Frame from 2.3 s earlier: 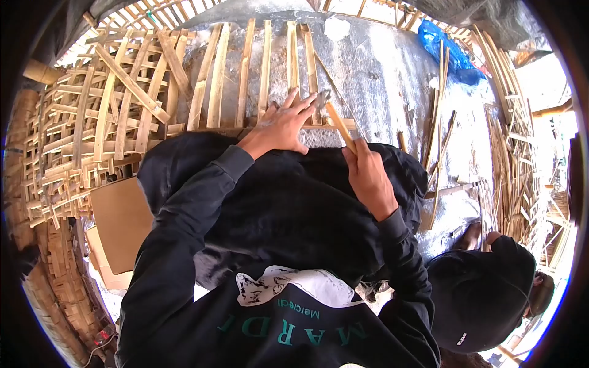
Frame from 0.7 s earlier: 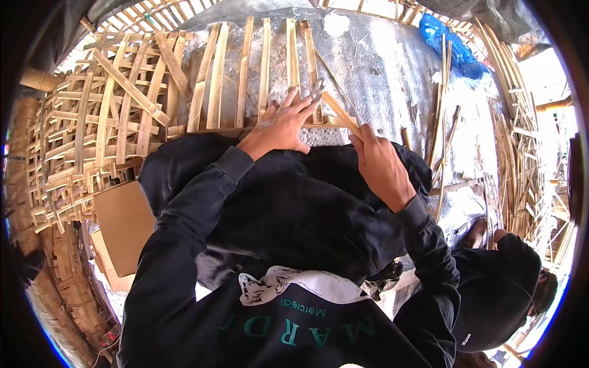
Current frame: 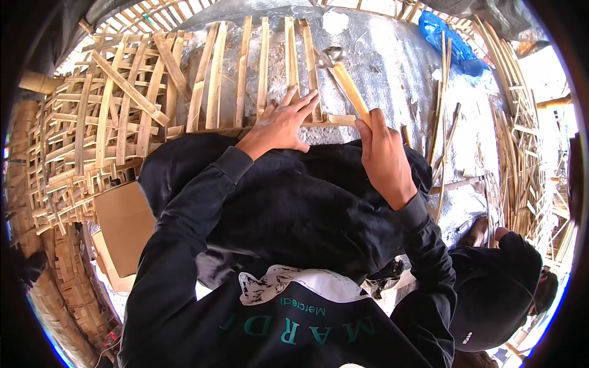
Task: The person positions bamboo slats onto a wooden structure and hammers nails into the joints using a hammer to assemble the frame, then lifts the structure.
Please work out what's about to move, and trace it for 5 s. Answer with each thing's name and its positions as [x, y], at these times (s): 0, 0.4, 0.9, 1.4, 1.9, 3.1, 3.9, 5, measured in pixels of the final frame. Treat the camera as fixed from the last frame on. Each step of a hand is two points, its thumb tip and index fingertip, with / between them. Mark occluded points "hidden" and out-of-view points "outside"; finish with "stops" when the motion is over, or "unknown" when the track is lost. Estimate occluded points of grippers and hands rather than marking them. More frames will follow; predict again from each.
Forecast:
claw hammer with wooden handle: [353, 96] [342, 111] [343, 116] [341, 121] [340, 126] [364, 105] stops
left hand: [304, 147]/[317, 97] [305, 149]/[316, 98] [304, 149]/[312, 103] [304, 149]/[311, 104] [301, 148]/[311, 104] [314, 116]/[317, 90] [316, 104]/[319, 89] [315, 100]/[318, 85]
right hand: [355, 126]/[367, 123] [351, 135]/[364, 129] [353, 141]/[365, 135] [350, 141]/[363, 137] [346, 146]/[360, 144] [354, 118]/[364, 121] stops

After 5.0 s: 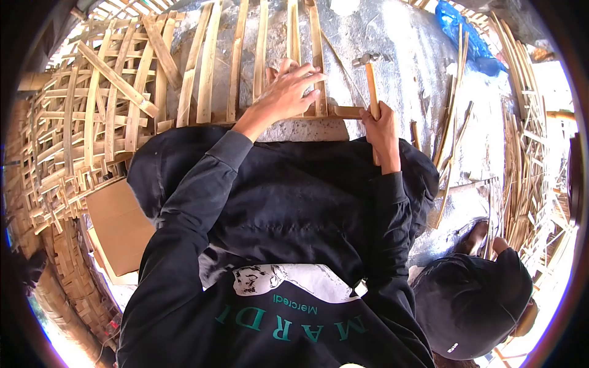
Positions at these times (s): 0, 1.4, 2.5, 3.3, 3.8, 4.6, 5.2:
claw hammer with wooden handle: [374, 99] [372, 102] [375, 100] [361, 116] [355, 124] [359, 116] [362, 118]
left hand: [318, 90]/[323, 73] [323, 120]/[325, 77] unknown
right hand: [361, 112]/[369, 115] [359, 112]/[368, 118] [365, 103]/[371, 113] [364, 141]/[374, 138] [365, 147]/[374, 144] stops

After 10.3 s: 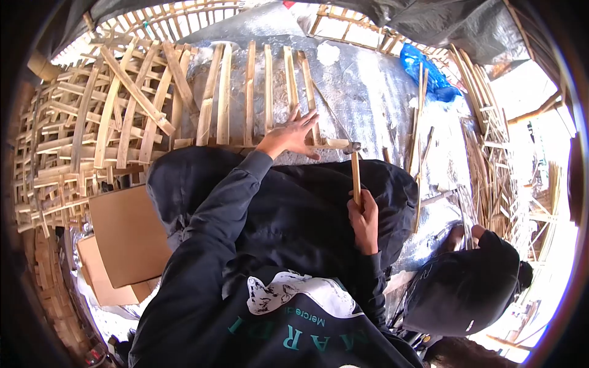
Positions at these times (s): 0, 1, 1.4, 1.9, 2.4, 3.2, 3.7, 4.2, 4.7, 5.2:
claw hammer with wooden handle: [356, 178] [362, 165] [346, 169] [348, 179] [345, 154] [344, 155] [346, 150] [340, 158] [344, 152] [348, 144]
right hand: [350, 202]/[351, 197] [359, 180]/[351, 173] [341, 188]/[336, 180] [336, 199]/[336, 200] [347, 176]/[350, 185] [349, 177]/[351, 183] [347, 175]/[350, 181] [344, 178]/[350, 183] [351, 174]/[357, 178] [350, 171]/[356, 175]

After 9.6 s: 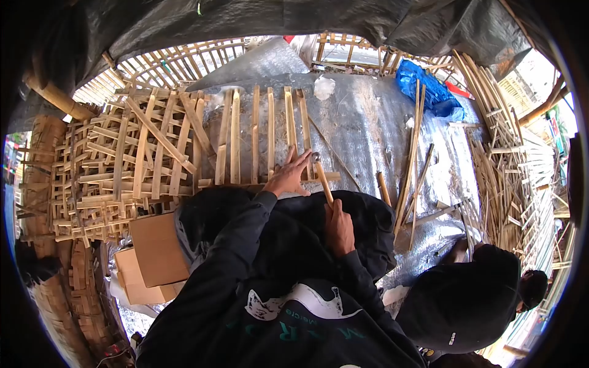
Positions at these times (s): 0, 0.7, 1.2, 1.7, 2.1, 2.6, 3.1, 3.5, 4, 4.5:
right hand: [326, 207]/[333, 210] [332, 205]/[338, 209] [331, 191]/[335, 199] [334, 198]/[337, 211] [332, 202]/[333, 212] [340, 201]/[346, 202] [333, 203]/[341, 204] [332, 203]/[340, 204] [336, 197]/[342, 198] [335, 200]/[343, 200]

